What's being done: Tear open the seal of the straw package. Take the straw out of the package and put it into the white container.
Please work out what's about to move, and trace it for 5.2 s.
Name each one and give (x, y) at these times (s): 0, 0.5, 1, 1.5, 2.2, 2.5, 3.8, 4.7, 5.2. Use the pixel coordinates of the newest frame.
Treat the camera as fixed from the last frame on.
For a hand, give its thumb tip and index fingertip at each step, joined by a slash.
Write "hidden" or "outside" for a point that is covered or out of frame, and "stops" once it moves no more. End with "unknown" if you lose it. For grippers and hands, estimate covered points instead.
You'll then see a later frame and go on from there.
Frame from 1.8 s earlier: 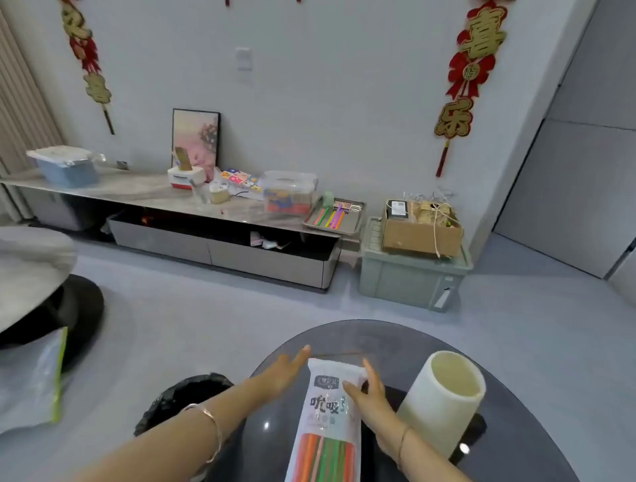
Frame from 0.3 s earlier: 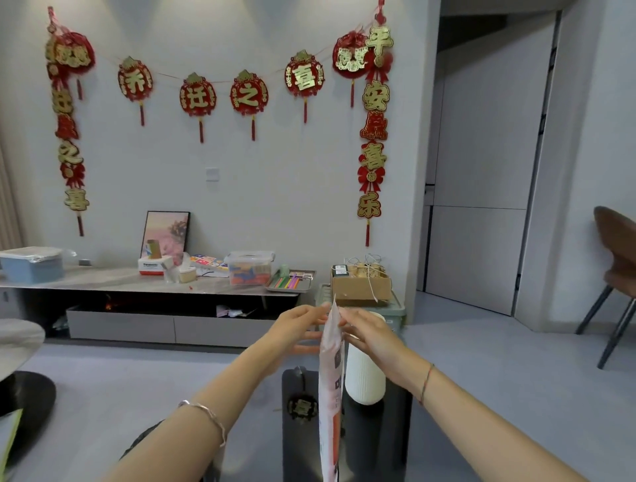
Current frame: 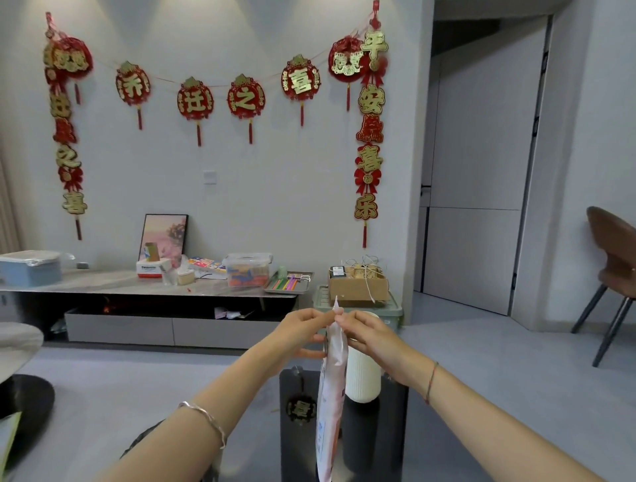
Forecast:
plastic straw package: (332, 393) (324, 382) (316, 389) (318, 397) (323, 363) (329, 356) (321, 354) (267, 330) (267, 318)
left hand: (342, 308)/(335, 324) (330, 311)/(327, 325) (322, 305)/(309, 327) (314, 313)/(322, 329) (323, 299)/(326, 316) (325, 304)/(328, 319) (293, 331)/(331, 362) (317, 345)/(304, 342) (331, 343)/(313, 337)
right hand: (335, 316)/(332, 326) (330, 316)/(327, 329) (319, 314)/(314, 328) (313, 314)/(315, 329) (324, 302)/(332, 318) (329, 310)/(333, 325) (325, 332)/(316, 332) (349, 346)/(332, 347) (345, 348)/(333, 354)

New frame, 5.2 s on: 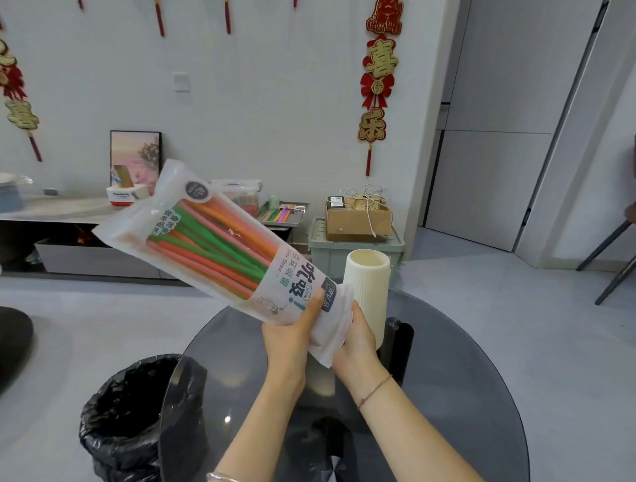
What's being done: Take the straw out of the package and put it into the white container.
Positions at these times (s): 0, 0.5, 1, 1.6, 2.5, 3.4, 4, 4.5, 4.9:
plastic straw package: (237, 258) (226, 273) (218, 315) (248, 317) (233, 298) (241, 288) (243, 282) (243, 234) (227, 276)
bunch of pink and green straws: hidden hidden (331, 291) (357, 288) (432, 220) (386, 228) (383, 236) (381, 244) (381, 244)
left hand: (324, 294)/(300, 283) (306, 294)/(289, 285) (270, 295)/(261, 298) (290, 297)/(285, 295) (284, 272)/(273, 280) (290, 270)/(280, 275) (294, 267)/(286, 267) (320, 266)/(304, 258) (280, 271)/(271, 269)
right hand: (343, 296)/(327, 302) (345, 293)/(334, 291) (355, 284)/(350, 291) (351, 279)/(333, 285) (420, 203)/(408, 217) (373, 230)/(360, 242) (374, 235)/(376, 219) (348, 271)/(331, 269) (335, 271)/(333, 283)

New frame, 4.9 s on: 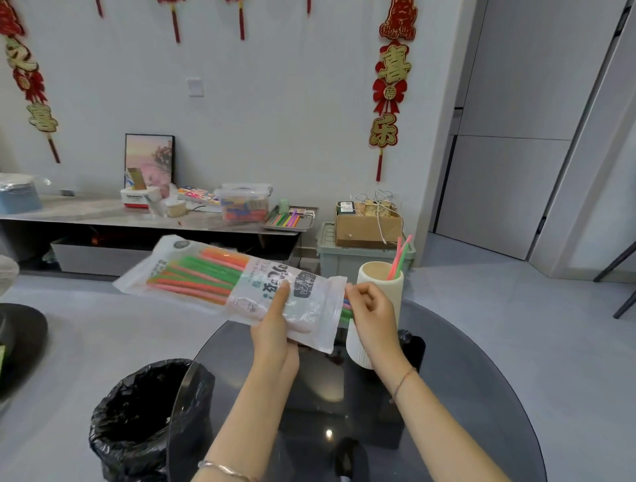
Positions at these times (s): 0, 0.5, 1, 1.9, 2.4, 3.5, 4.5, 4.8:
plastic straw package: (238, 288) (232, 308) (254, 314) (245, 303) (247, 299) (244, 301) (239, 300) (233, 306)
bunch of orange, blue and green straws: (347, 306) (341, 291) (378, 296) (469, 191) (464, 158) (397, 255) stops
left hand: (292, 284)/(282, 281) (279, 289)/(273, 287) (298, 296)/(291, 294) (289, 282)/(282, 281) (290, 281)/(281, 279) (290, 284)/(279, 282) (298, 285)/(290, 287) (285, 284)/(276, 286)
right hand: (347, 285)/(346, 298) (377, 268)/(373, 273) (382, 266)/(370, 266) (477, 147)/(487, 175) (462, 122)/(476, 147) (385, 219)/(387, 198) (359, 275)/(355, 287) (380, 263)/(377, 266)

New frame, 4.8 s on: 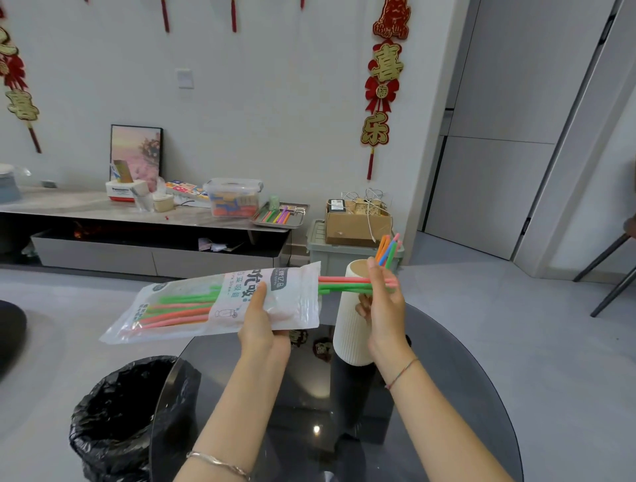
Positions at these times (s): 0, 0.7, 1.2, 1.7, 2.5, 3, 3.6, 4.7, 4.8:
plastic straw package: (219, 303) (245, 309) (225, 301) (226, 300) (229, 302) (222, 296) (222, 252) (233, 305) (237, 305)
bunch of pink and green straws: (346, 284) (374, 273) (430, 199) (409, 213) (376, 266) (374, 258) stops
left hand: (273, 281)/(263, 283) (292, 283)/(287, 285) (274, 275)/(264, 281) (277, 278)/(264, 284) (278, 279)/(264, 286) (278, 278)/(270, 280) (288, 270)/(277, 266) (276, 284)/(269, 284) (279, 284)/(274, 284)
right hand: (367, 261)/(364, 264) (374, 243)/(371, 269) (442, 155)/(450, 180) (400, 182)/(406, 201) (365, 229)/(360, 215) (351, 265)/(347, 248) (328, 286)/(311, 287) (366, 266)/(341, 279) (366, 262)/(341, 276)

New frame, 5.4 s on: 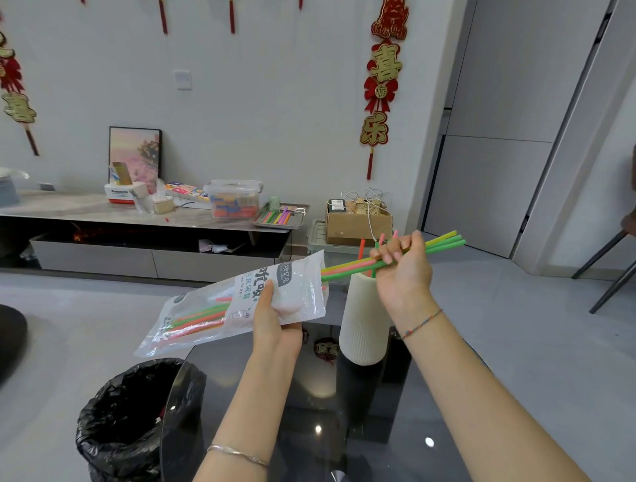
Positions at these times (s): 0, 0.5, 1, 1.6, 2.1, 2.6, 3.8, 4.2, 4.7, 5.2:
plastic straw package: (238, 305) (256, 302) (251, 304) (243, 304) (242, 302) (242, 301) (223, 259) (202, 305) (222, 316) (246, 320)
bunch of yellow, green and pink straws: (378, 260) (393, 231) (382, 248) (454, 168) (428, 179) (384, 259) (384, 259) hidden hidden hidden
bunch of green and orange-red straws: hidden hidden hidden hidden hidden hidden (333, 326) (327, 311) (346, 293) (387, 296)
left hand: (278, 278)/(277, 280) (297, 277)/(294, 281) (294, 276)/(289, 281) (284, 279)/(283, 280) (284, 277)/(274, 281) (282, 276)/(275, 279) (286, 280)/(275, 273) (259, 293)/(252, 291) (271, 296)/(260, 298) (292, 302)/(283, 302)
right hand: (410, 229)/(405, 246) (422, 191)/(421, 208) (400, 218)/(381, 222) (468, 117)/(479, 140) (426, 132)/(437, 152) (387, 187)/(380, 198) (332, 303)/(317, 311) (349, 289)/(347, 310) (366, 280)/(362, 288) (389, 269)/(373, 285)

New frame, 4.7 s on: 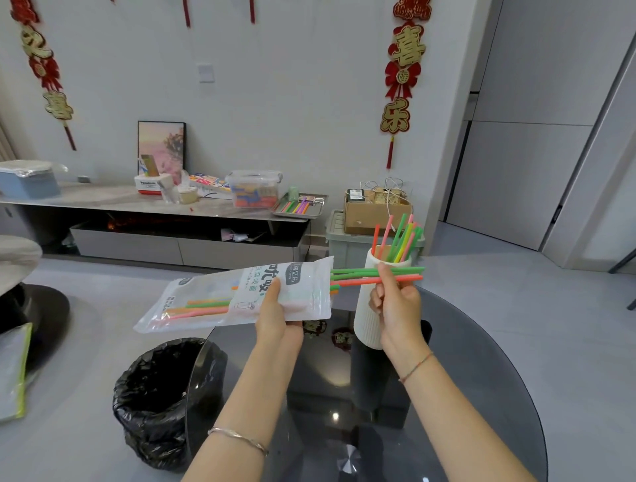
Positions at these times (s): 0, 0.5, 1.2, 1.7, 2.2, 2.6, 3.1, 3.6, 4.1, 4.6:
plastic straw package: (240, 295) (263, 300) (253, 293) (257, 290) (254, 292) (237, 283) (263, 243) (224, 283) (223, 298) (262, 305)
bunch of green and orange-red straws: (360, 276) (400, 279) (453, 154) (397, 238) (392, 251) (398, 238) (398, 238) hidden hidden hidden
bunch of yellow, blue, green and orange straws: hidden hidden hidden hidden hidden hidden (347, 334) (339, 309) (343, 288) (383, 280)
left hand: (286, 278)/(276, 280) (307, 283)/(299, 284) (294, 274)/(286, 277) (298, 273)/(287, 275) (297, 275)/(286, 276) (287, 270)/(277, 268) (314, 271)/(308, 268) (277, 278)/(268, 278) (273, 282)/(262, 286) (303, 288)/(294, 294)
right hand: (379, 263)/(376, 271) (403, 252)/(386, 267) (447, 122)/(455, 144) (399, 174)/(399, 190) (375, 214)/(370, 220) (369, 245)/(359, 236) (336, 293)/(321, 288) (353, 284)/(352, 295) (369, 264)/(367, 271) (376, 255)/(360, 276)

